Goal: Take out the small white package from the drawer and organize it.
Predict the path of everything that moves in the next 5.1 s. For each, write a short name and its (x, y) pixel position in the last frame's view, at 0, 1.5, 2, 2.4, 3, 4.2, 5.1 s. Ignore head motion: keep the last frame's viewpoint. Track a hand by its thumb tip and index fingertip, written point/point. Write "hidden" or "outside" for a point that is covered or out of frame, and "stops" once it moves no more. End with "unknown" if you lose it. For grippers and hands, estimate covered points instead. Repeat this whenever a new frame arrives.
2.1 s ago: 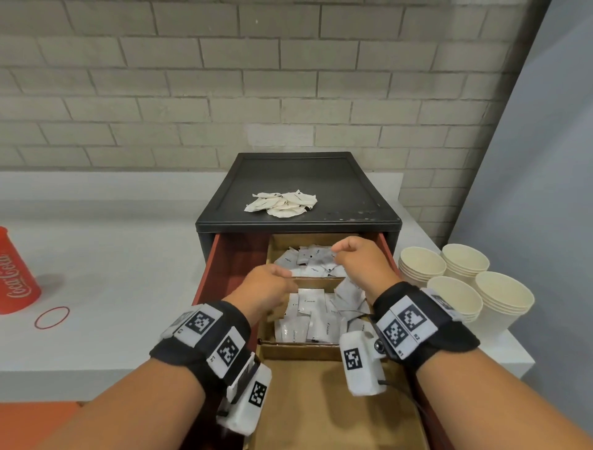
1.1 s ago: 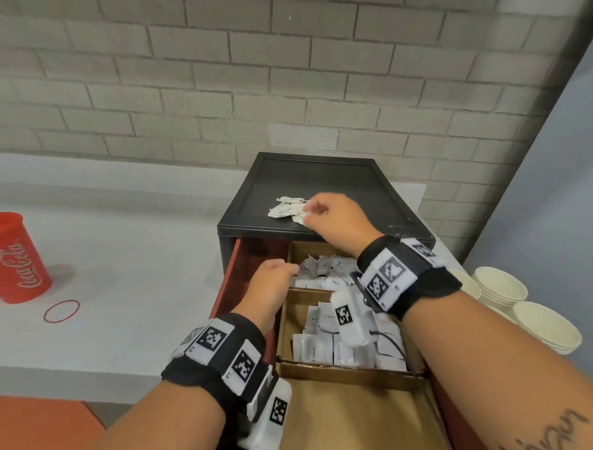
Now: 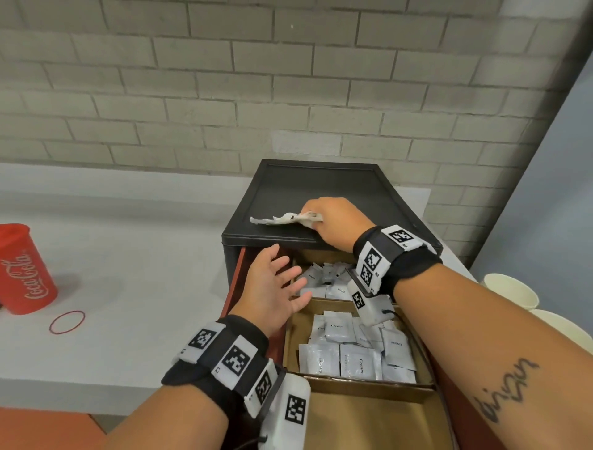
bunch of white sugar packets: (289, 219) (274, 268) (275, 262) (300, 266) (321, 277) (318, 274) (316, 270)
left hand: (281, 247)/(292, 257) (265, 240)/(275, 244) (263, 230)/(279, 240) (301, 255)/(311, 242) (325, 279)/(322, 250) (324, 275)/(321, 246) (313, 275)/(303, 251)
right hand: (310, 219)/(302, 217) (260, 228)/(271, 208) (278, 231)/(278, 230) (298, 272)/(294, 249) (341, 260)/(330, 235) (343, 257)/(333, 257) (326, 277)/(326, 268)

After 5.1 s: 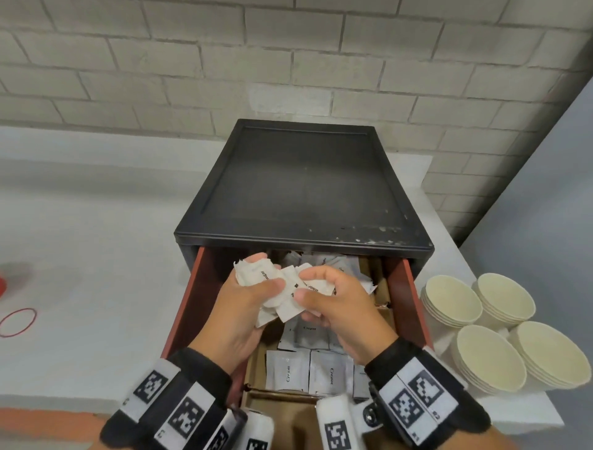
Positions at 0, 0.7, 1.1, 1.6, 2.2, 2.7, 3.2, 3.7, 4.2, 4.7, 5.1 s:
bunch of white sugar packets: (281, 288) (284, 288) (346, 330) (365, 423) (355, 427) (347, 371) (335, 328) (315, 317) (311, 296) (303, 292) (302, 300)
left hand: (283, 282)/(272, 253) (288, 283)/(286, 262) (340, 334)/(342, 300) (384, 442)/(380, 419) (341, 425)/(337, 415) (375, 379)/(382, 361) (320, 321)/(315, 312) (324, 299)/(323, 288) (292, 305)/(293, 276) (300, 282)/(296, 273) (299, 285)/(309, 282)
right hand: (296, 289)/(296, 277) (293, 290)/(292, 260) (397, 327)/(384, 294) (396, 407)/(393, 366) (415, 420)/(401, 377) (382, 357)/(394, 300) (377, 304)/(372, 291) (331, 302)/(338, 266) (340, 287)/(360, 247) (341, 281)/(331, 262) (290, 298)/(308, 283)

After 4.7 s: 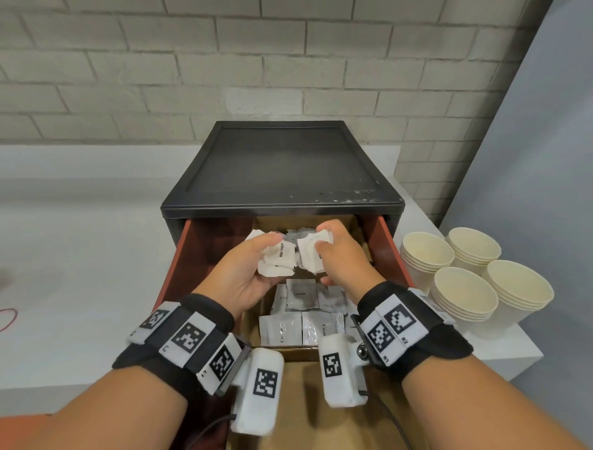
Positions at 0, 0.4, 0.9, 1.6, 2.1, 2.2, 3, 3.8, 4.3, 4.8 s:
bunch of white sugar packets: (290, 254) (289, 261) (290, 256) (288, 246) (295, 251) (299, 248) (292, 264) (290, 268) (269, 363) (261, 409)
left hand: (286, 242)/(281, 234) (285, 246)/(294, 244) (281, 257)/(274, 237) (265, 236)/(259, 235) (280, 253)/(281, 250) (274, 252)/(271, 244) (303, 231)/(314, 250) (300, 250)/(309, 264) (268, 356)/(279, 362) (259, 400)/(262, 391)
right hand: (324, 240)/(314, 226) (277, 258)/(294, 248) (317, 254)/(319, 233) (312, 244)/(318, 225) (296, 246)/(302, 230) (304, 240)/(314, 222) (288, 247)/(282, 257) (275, 291)/(300, 213) (271, 400)/(260, 344) (260, 440)/(255, 392)

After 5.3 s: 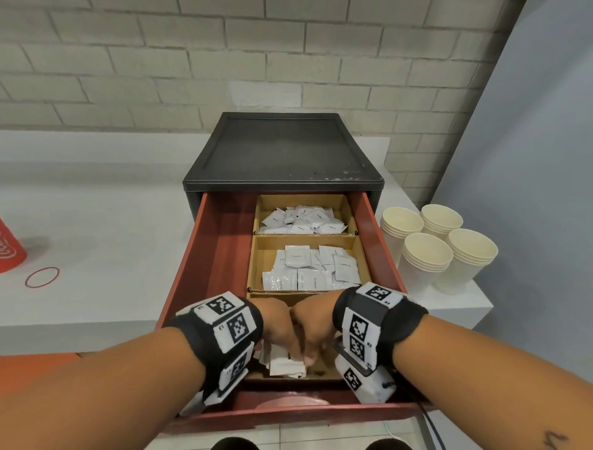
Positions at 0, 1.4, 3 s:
bunch of white sugar packets: (284, 362) (276, 345) (275, 346)
left hand: (302, 353)/(289, 336) (255, 362)/(256, 341) (258, 350)/(255, 332)

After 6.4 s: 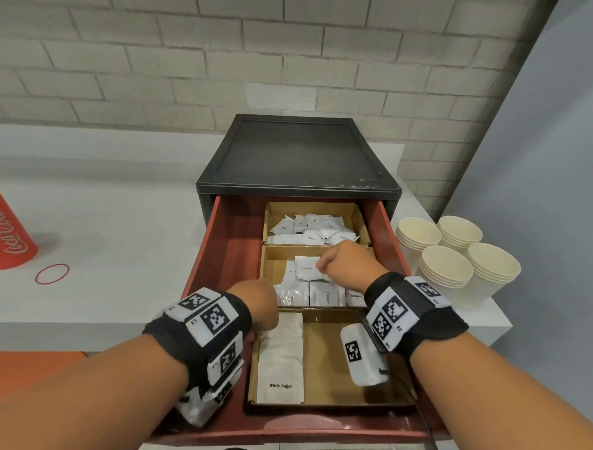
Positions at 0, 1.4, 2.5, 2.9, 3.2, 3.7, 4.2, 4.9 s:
bunch of glossy white creamer packets: (309, 283) (322, 235) (309, 239) (306, 227) (300, 226) (297, 238) (300, 232) (290, 226)
left hand: (258, 315)/(260, 305) (325, 231)/(323, 232) (301, 236)/(307, 218) (319, 197)/(333, 213) (296, 219)/(303, 209) (301, 230)/(300, 223) (308, 224)/(315, 228) (296, 225)/(289, 221)
right hand: (334, 265)/(319, 269) (321, 259)/(319, 253) (330, 223)/(323, 224) (319, 220)/(304, 220) (315, 209)/(303, 204) (304, 229)/(300, 223) (300, 233)/(294, 231) (307, 287)/(316, 255)

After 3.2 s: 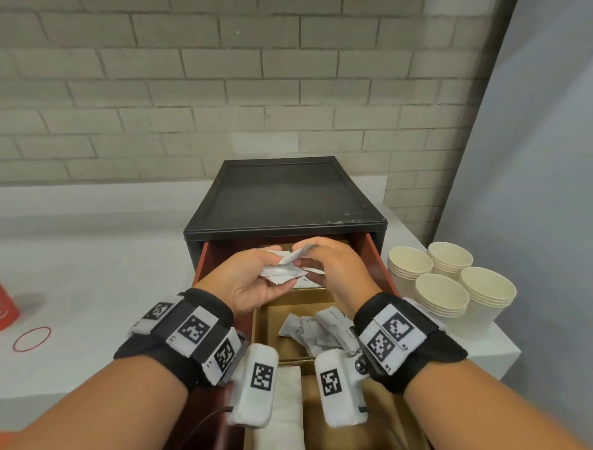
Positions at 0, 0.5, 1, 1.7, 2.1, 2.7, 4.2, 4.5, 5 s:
bunch of glossy white creamer packets: (288, 266) (287, 278) (291, 271) (280, 266) (275, 267) (276, 269) (279, 273) (280, 267) (276, 263)
bunch of glossy white creamer packets: hidden hidden hidden (321, 335) (312, 308) (308, 271) (309, 251) (313, 257) (326, 249)
left hand: (284, 259)/(291, 249) (291, 270)/(289, 263) (298, 263)/(305, 266) (286, 265)/(279, 261) (284, 266)/(276, 263) (291, 265)/(293, 261) (284, 272)/(291, 265) (283, 240)/(299, 252) (290, 267)/(285, 249)
right hand: (302, 248)/(290, 243) (294, 268)/(289, 262) (290, 273)/(284, 272) (302, 329)/(310, 293) (309, 299)/(307, 305) (307, 261)/(302, 254) (307, 262)/(309, 246) (305, 267)/(306, 260) (322, 256)/(323, 245)

